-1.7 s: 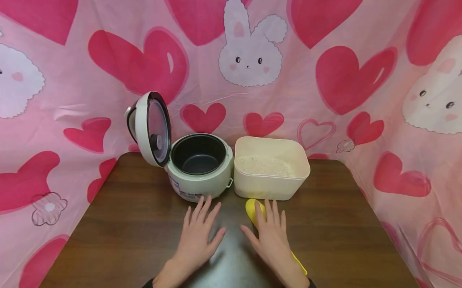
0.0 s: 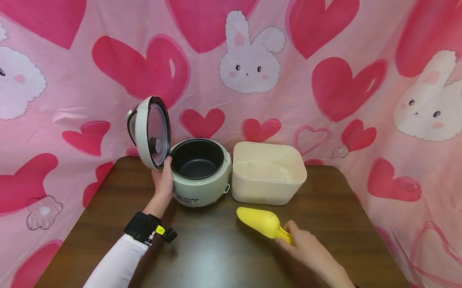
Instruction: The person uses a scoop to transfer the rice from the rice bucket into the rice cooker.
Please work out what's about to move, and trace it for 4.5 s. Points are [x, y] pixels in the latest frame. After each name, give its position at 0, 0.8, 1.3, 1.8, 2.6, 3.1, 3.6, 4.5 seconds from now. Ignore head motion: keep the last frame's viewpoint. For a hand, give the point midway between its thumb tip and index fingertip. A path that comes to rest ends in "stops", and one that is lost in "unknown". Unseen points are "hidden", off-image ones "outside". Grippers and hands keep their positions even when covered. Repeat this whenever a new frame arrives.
yellow plastic scoop: [266, 223] [283, 157] [279, 159] [281, 165] [265, 167] [258, 168] [267, 163] [249, 149]
right hand: [282, 241] [299, 169] [303, 160] [300, 165] [279, 171] [272, 173] [288, 166] [269, 151]

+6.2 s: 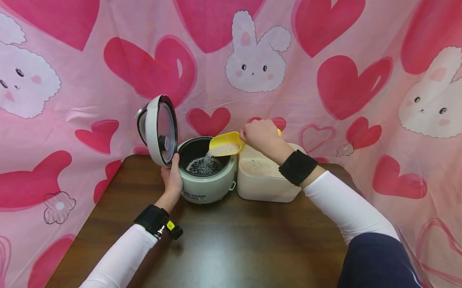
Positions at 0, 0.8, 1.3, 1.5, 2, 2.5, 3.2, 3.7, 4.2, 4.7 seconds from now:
yellow plastic scoop: [231, 144] [228, 144] [226, 145] [228, 145] [249, 142] [273, 150] [289, 161] [285, 162] [277, 164] [267, 165]
right hand: [248, 135] [242, 138] [240, 140] [245, 139] [269, 144] [293, 151] [308, 161] [301, 163] [291, 166] [283, 169]

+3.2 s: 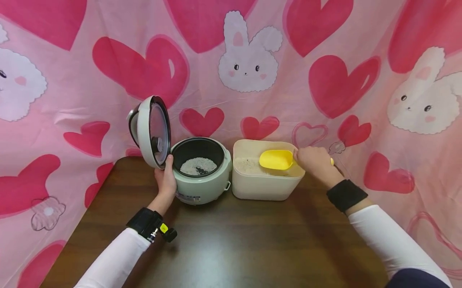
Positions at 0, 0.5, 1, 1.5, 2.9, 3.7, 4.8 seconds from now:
yellow plastic scoop: [282, 160] [279, 161] [271, 163] [261, 164] [267, 156] [261, 140] [231, 140]
right hand: [301, 160] [295, 162] [285, 165] [276, 168] [286, 158] [280, 142] [250, 134]

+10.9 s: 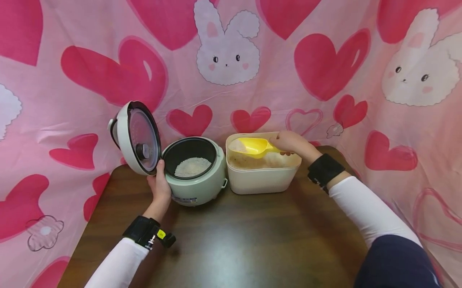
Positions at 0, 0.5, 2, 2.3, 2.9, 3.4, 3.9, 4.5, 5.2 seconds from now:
yellow plastic scoop: [256, 147] [258, 144] [218, 139] [216, 139] [211, 143] [208, 141] [222, 140] [267, 142] [280, 149]
right hand: [275, 146] [279, 145] [236, 130] [233, 129] [229, 132] [228, 133] [242, 136] [287, 139] [293, 141]

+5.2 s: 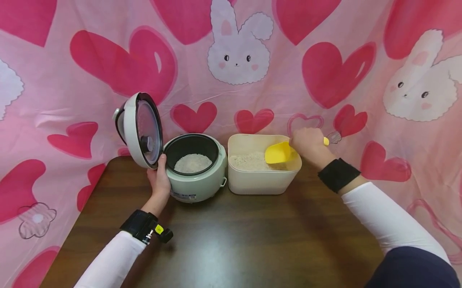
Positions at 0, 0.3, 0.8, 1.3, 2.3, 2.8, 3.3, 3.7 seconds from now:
yellow plastic scoop: [282, 152] [279, 154] [270, 157] [259, 158] [257, 157] [260, 149] [257, 146] [247, 143]
right hand: [296, 145] [292, 147] [282, 151] [272, 154] [273, 155] [281, 152] [279, 150] [264, 143]

